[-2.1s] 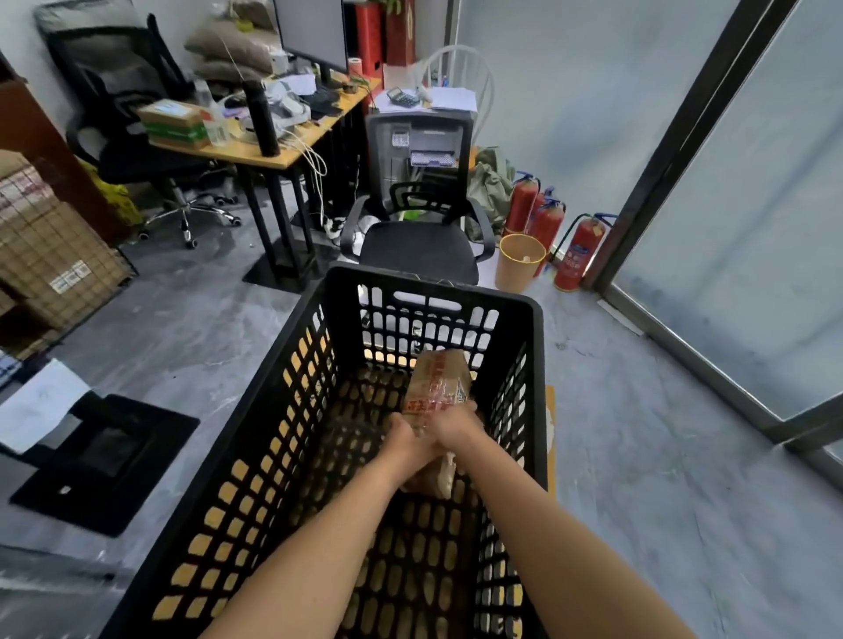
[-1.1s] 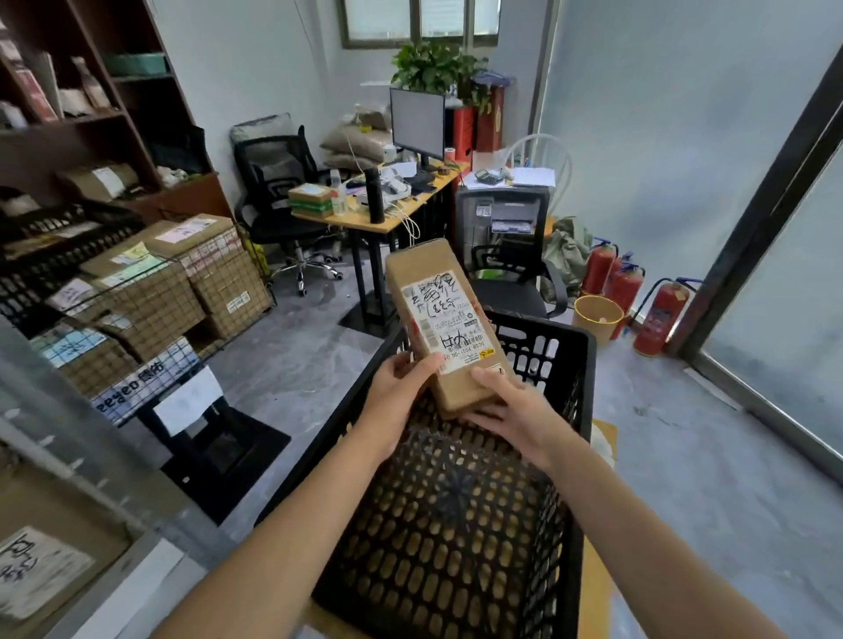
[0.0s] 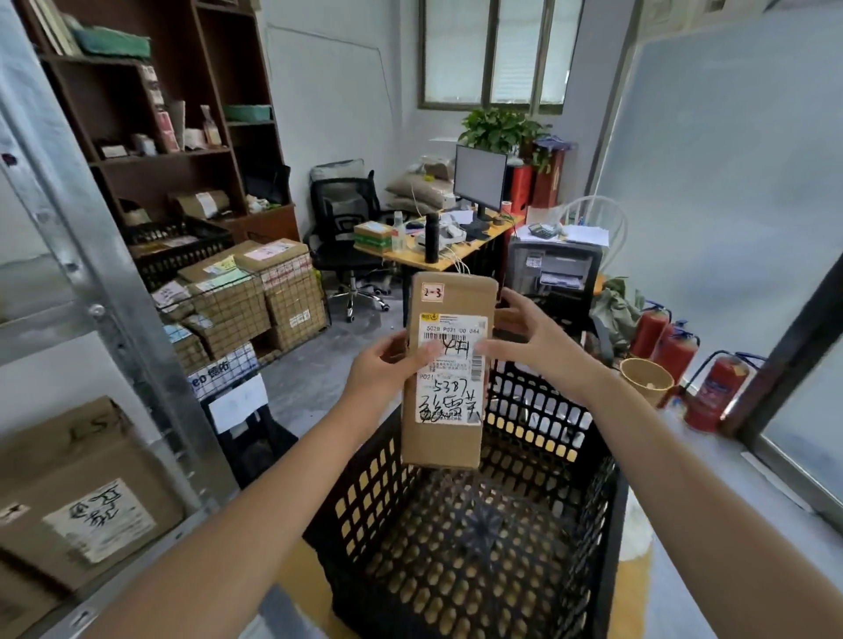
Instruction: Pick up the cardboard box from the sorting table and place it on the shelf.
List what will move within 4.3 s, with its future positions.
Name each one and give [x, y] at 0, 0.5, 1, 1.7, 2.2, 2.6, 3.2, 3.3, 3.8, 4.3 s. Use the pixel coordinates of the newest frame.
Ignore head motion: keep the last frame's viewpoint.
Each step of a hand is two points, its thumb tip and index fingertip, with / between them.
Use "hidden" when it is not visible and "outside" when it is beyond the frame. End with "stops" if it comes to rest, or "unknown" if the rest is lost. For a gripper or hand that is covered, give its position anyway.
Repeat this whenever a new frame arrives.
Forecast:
narrow cardboard box with red-printed tape, marked 2-3: [448, 370] [323, 377] [48, 573] outside outside outside outside stops
left hand: [442, 349]/[430, 335] [238, 373]/[272, 376] outside unknown
right hand: [474, 348]/[496, 293] [320, 425]/[324, 381] outside/[18, 583] unknown

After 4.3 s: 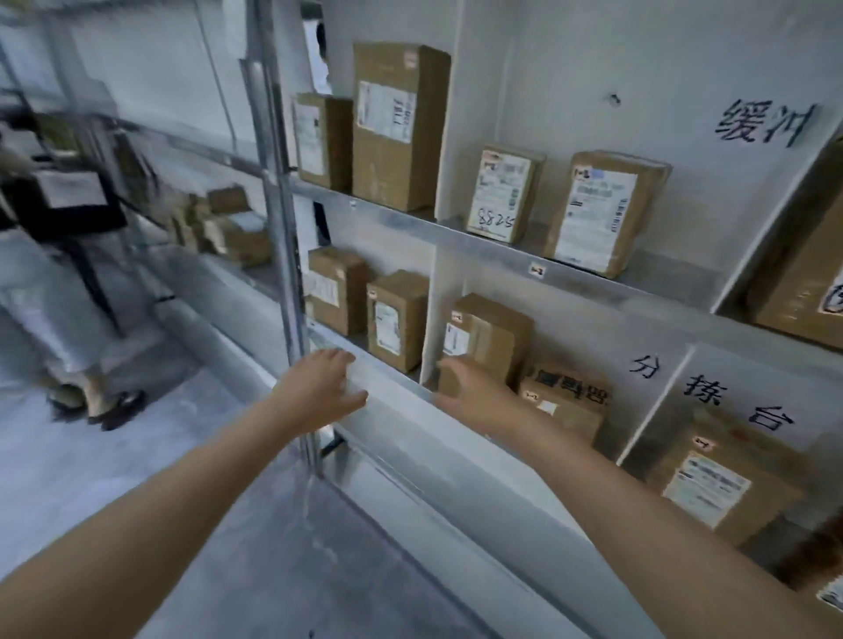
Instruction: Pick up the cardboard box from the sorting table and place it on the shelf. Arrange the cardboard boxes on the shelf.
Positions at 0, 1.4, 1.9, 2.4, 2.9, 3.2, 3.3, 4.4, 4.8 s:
small cardboard box with long white label, marked 1-1: [323, 140] [316, 138] [342, 138] stops
left hand: [368, 390]/[354, 353] [307, 151]/[306, 143] [327, 156]/[331, 147] [331, 145]/[336, 122] [366, 164]/[374, 142] [378, 168]/[385, 150] [381, 171]/[388, 156] [396, 188]/[417, 171] [446, 194]/[452, 185]
right hand: [424, 392]/[435, 362] [322, 160]/[344, 156] [341, 171]/[363, 159] [321, 133]/[331, 97] [380, 161]/[423, 144] [396, 165]/[426, 168] [401, 166]/[428, 172] [417, 180]/[452, 160] [464, 212]/[509, 186]

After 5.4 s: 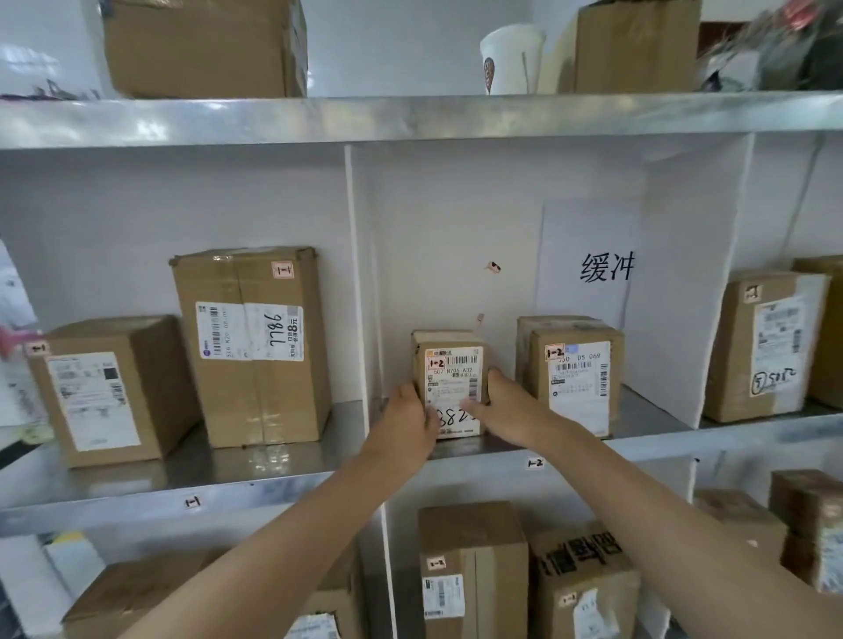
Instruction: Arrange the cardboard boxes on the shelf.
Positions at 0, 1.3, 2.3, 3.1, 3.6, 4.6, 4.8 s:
small taped cardboard box with white label, marked 1-2: [572, 375] [572, 375] [548, 362] stops
cardboard box with white tape, marked 1-3 and 5082: [767, 345] [767, 345] [767, 345] [767, 345] [767, 345] [761, 341] [741, 343]
left hand: [430, 401]/[419, 390] [525, 386]/[498, 340] [535, 393]/[527, 378] [582, 416]/[558, 387] [747, 399]/[714, 362] [789, 388]/[732, 356] [744, 380]/[714, 366]
right hand: [462, 401]/[469, 382] [573, 374]/[558, 323] [569, 390]/[568, 364] [612, 394]/[605, 373] [730, 408]/[723, 383] [798, 383]/[817, 343] [783, 384]/[778, 362]

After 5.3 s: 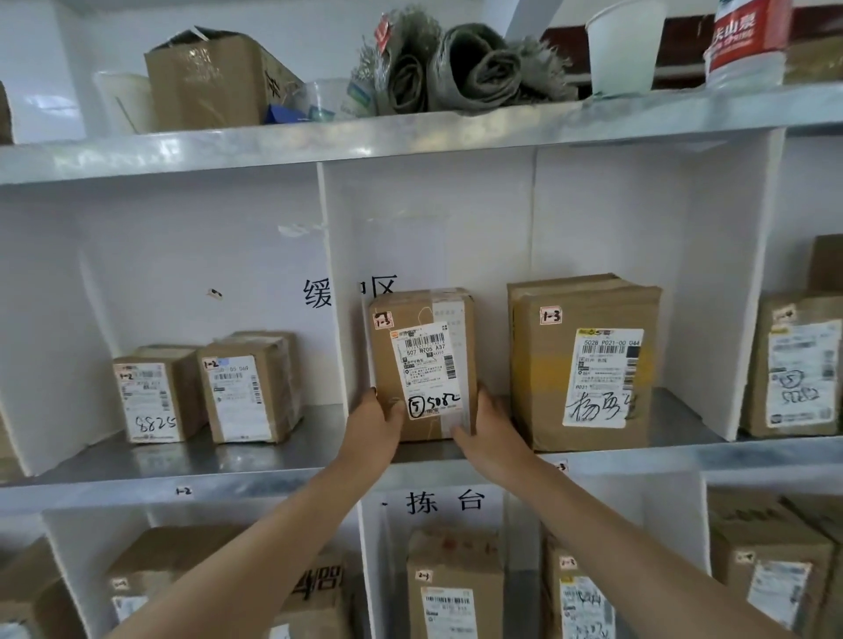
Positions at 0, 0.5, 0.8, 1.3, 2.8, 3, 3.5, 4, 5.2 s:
small cardboard box marked 1-4 and 5082: [797, 365] [797, 365] [797, 365] [797, 365] [797, 365] [797, 365] [786, 356] [742, 349] [761, 345]
left hand: [399, 399]/[388, 400] [421, 398]/[404, 353] [482, 426]/[461, 387] [550, 408]/[520, 385] [733, 401]/[750, 360] [821, 419]/[821, 390] [795, 416]/[745, 358] [731, 387]/[712, 379] outside
right hand: [451, 424]/[473, 379] [470, 435]/[496, 385] [558, 452]/[574, 411] [620, 401]/[648, 375] [775, 382]/[775, 371] [816, 394]/[826, 380] [808, 393]/[809, 361] [769, 377]/[754, 358] outside

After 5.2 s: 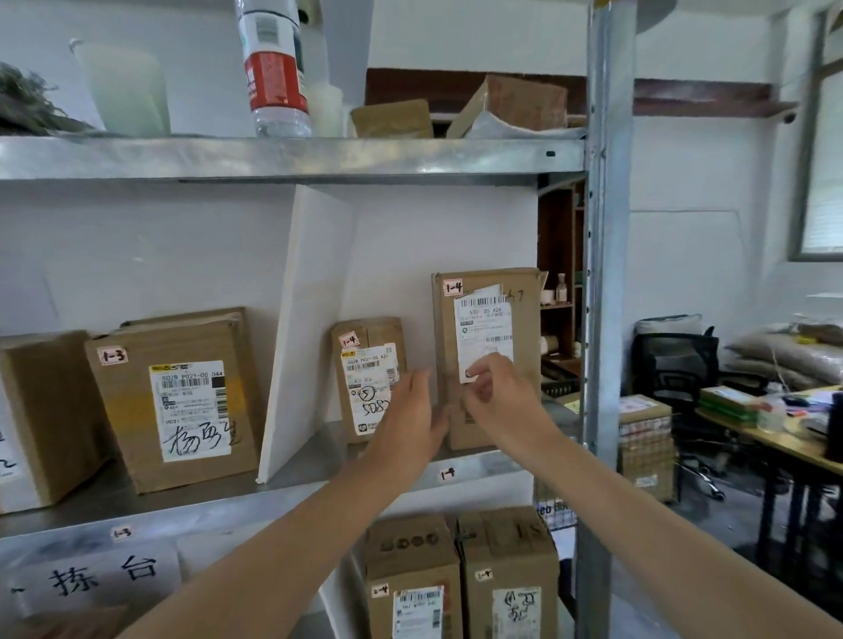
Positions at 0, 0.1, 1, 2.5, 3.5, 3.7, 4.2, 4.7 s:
left hand: [449, 401]/[434, 366] [464, 398]/[450, 368] [462, 393]/[449, 387] outside outside outside outside outside
right hand: [468, 388]/[468, 370] [488, 381]/[497, 355] [511, 393]/[524, 379] outside outside outside outside outside

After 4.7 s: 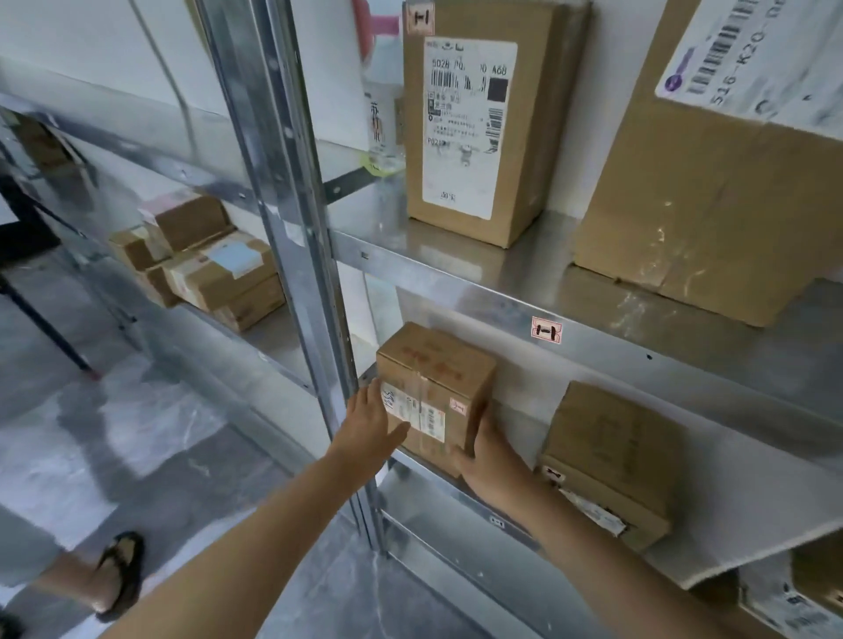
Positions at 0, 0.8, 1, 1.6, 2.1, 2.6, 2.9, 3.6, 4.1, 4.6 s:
small cardboard box with red print and horizontal label: [433, 394] [445, 379] [446, 380] [439, 376] stops
narrow cardboard box with torn label, marked 2-1: [610, 464] [610, 464] [610, 464] [610, 464] [593, 482] [586, 455] [585, 452] [586, 459] stops
left hand: [406, 418]/[378, 375] [417, 388]/[414, 369] [406, 404]/[401, 387] [501, 468]/[501, 426] [550, 506]/[549, 466] [545, 476]/[543, 453] [541, 494]/[539, 468] [601, 601]/[601, 548] outside outside/[793, 571]
right hand: [444, 438]/[482, 400] [455, 416]/[473, 397] [453, 431]/[474, 430] [540, 436]/[567, 403] [599, 537]/[656, 500] [599, 513]/[613, 498] [590, 525]/[610, 508] [608, 637]/[654, 602] outside outside

